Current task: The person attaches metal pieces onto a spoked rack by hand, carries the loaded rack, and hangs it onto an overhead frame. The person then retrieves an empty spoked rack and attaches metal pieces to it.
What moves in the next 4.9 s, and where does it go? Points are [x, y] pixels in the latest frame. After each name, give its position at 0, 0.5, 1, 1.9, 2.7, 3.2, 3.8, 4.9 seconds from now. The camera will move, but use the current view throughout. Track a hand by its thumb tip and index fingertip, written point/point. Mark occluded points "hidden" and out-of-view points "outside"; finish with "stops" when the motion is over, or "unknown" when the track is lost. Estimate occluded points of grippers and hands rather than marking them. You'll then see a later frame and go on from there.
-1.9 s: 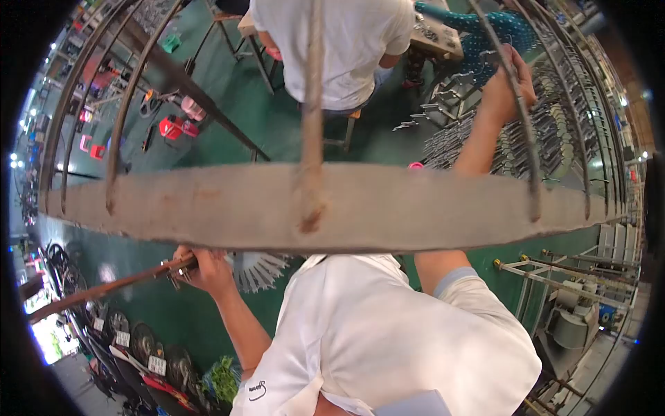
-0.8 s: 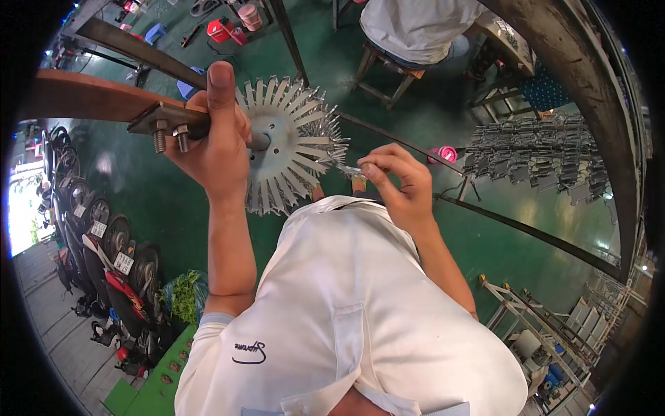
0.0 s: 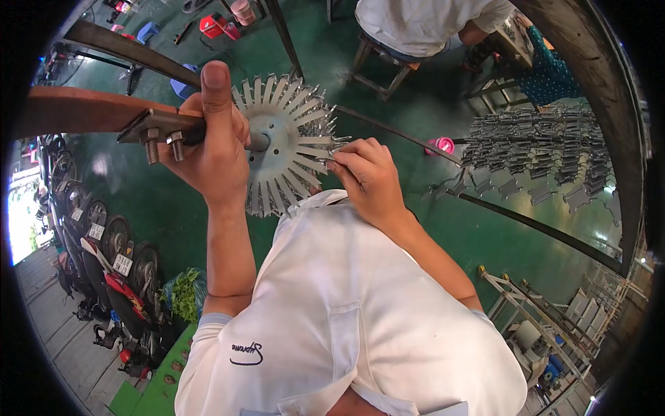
spoked metal rack with copper hook: [266, 144] [267, 141] [273, 143] [275, 144] [289, 142] [298, 144] [284, 149] [270, 158]
string of small metal pieces: hidden hidden hidden hidden hidden hidden [566, 126] [348, 159]
left hand: [218, 68]/[225, 131] [233, 66]/[231, 119] [243, 111]/[225, 149] [214, 108]/[225, 149] [223, 95]/[234, 137] [223, 100]/[228, 137] [222, 101]/[227, 137] [198, 105]/[218, 169]
right hand: [336, 168]/[338, 159] [288, 167]/[281, 123] [231, 160]/[223, 144] [597, 91]/[605, 96] unknown

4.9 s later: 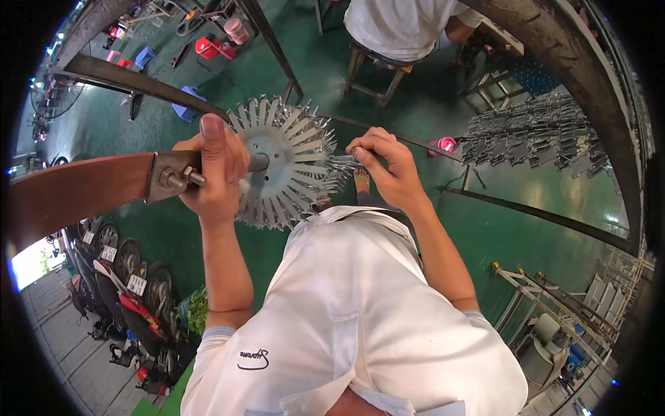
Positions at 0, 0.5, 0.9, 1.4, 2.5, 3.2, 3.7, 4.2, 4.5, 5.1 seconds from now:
spoked metal rack with copper hook: [266, 163] [273, 169] [282, 164] [291, 171] [291, 158] [293, 157] [298, 174] [279, 148] [278, 147] [280, 154]
string of small metal pieces: [343, 162] [330, 151] [330, 150] hidden hidden hidden hidden hidden hidden hidden
string of small metal pieces: hidden hidden hidden hidden hidden hidden [545, 98] [431, 95] [438, 102] [347, 154]
left hand: [200, 121]/[222, 177] [208, 133]/[228, 188] [214, 127]/[232, 186] [212, 143]/[222, 184] [216, 117]/[231, 165] [221, 117]/[237, 164] [216, 126]/[232, 166] [221, 113]/[235, 164] [219, 110]/[238, 164] [214, 113]/[231, 174]
right hand: [358, 153]/[354, 151] [339, 158]/[337, 155] [339, 162]/[338, 158] [360, 169]/[357, 155] unknown

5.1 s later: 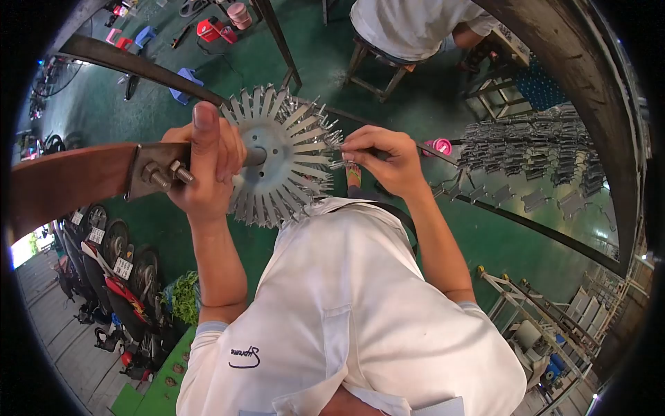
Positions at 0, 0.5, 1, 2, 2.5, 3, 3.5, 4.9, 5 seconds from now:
spoked metal rack with copper hook: [263, 156] [267, 169] [273, 170] [277, 159] [276, 157] [279, 163] [281, 158] [270, 159] [270, 161]
string of small metal pieces: hidden hidden hidden hidden hidden hidden hidden [577, 114] [545, 107]
left hand: [195, 110]/[212, 174] [197, 124]/[217, 185] [202, 122]/[222, 183] [201, 114]/[216, 169] [208, 113]/[220, 167] [213, 119]/[217, 156] [207, 113]/[221, 158] [214, 126]/[224, 149] [210, 143]/[218, 153]
right hand: [351, 155]/[346, 146] [343, 168]/[335, 160] [333, 170]/[334, 162] [338, 167]/[338, 157] [335, 163]/[331, 159] [485, 89]/[501, 79] [631, 106]/[637, 121] unknown

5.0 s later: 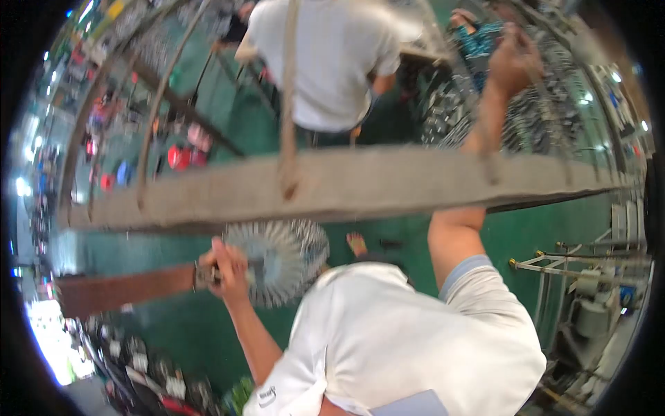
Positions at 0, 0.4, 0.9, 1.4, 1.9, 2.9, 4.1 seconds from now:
string of small metal pieces: [445, 112] [389, 157] [341, 225] [314, 248] [308, 253] [308, 248] hidden
left hand: [218, 265]/[226, 269] [213, 245]/[235, 272] [211, 245]/[234, 274] [213, 247]/[235, 276] [216, 251]/[237, 278] [217, 248]/[232, 272] [215, 239]/[234, 264]
right hand: [512, 28]/[511, 31] [460, 105]/[466, 99] [360, 200]/[358, 195] [320, 249]/[316, 245] [312, 255]/[311, 250] [312, 254]/[310, 250] [519, 32]/[525, 40]

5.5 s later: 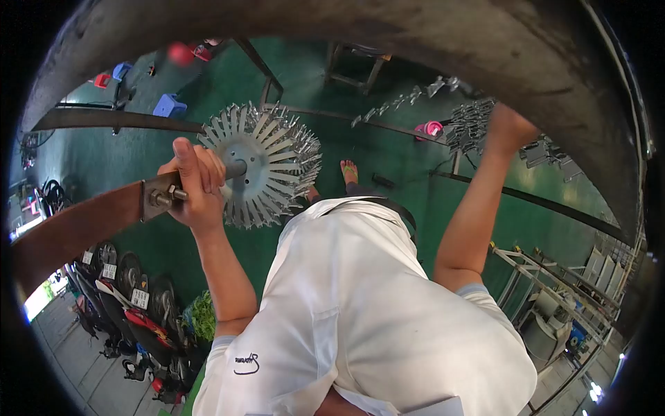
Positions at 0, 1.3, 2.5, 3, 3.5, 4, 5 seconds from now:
spoked metal rack with copper hook: [244, 167] [244, 192] [211, 221] [182, 240] [139, 251] [110, 237] [62, 188]
string of small metal pieces: [418, 95] [310, 181] hidden hidden hidden hidden hidden
left hand: [174, 146]/[199, 188] [171, 166]/[203, 209] [203, 194]/[194, 197] [228, 306]/[240, 311] [205, 310]/[210, 314] [221, 339]/[227, 348] [97, 266]/[102, 269]
right hand: [507, 80]/[511, 80] [316, 188]/[315, 181] [203, 211]/[193, 197] [158, 227]/[170, 229] [121, 239]/[130, 243] [96, 221]/[102, 227] [54, 176]/[55, 178]

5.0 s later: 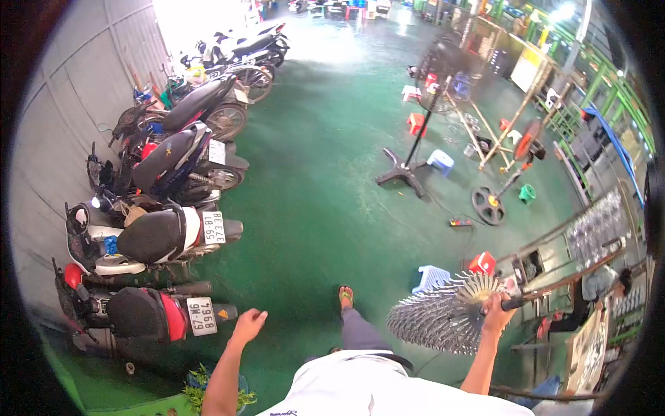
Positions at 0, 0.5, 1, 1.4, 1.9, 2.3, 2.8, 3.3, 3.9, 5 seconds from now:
spoked metal rack with copper hook: [468, 310] [409, 172] [357, 103] [348, 78] [359, 58] [380, 47] [411, 47] [440, 47] [465, 50] [482, 54]
left hand: [265, 315]/[260, 321] [247, 278]/[244, 287] [232, 154]/[228, 159] [254, 103]/[248, 105] [258, 86]/[255, 87] [316, 49]/[312, 51] [337, 59]/[333, 59] [376, 51]/[372, 50] [468, 33]/[468, 34] [494, 33]/[494, 34]
right hand: [494, 291]/[496, 304] [420, 165]/[425, 171] [366, 99]/[366, 103] [356, 76]/[353, 78] [367, 56]/[364, 57] [388, 45]/[385, 45] [418, 45]/[415, 45] [446, 46]/[443, 45] [470, 50]/[467, 50] [487, 54]/[484, 55]

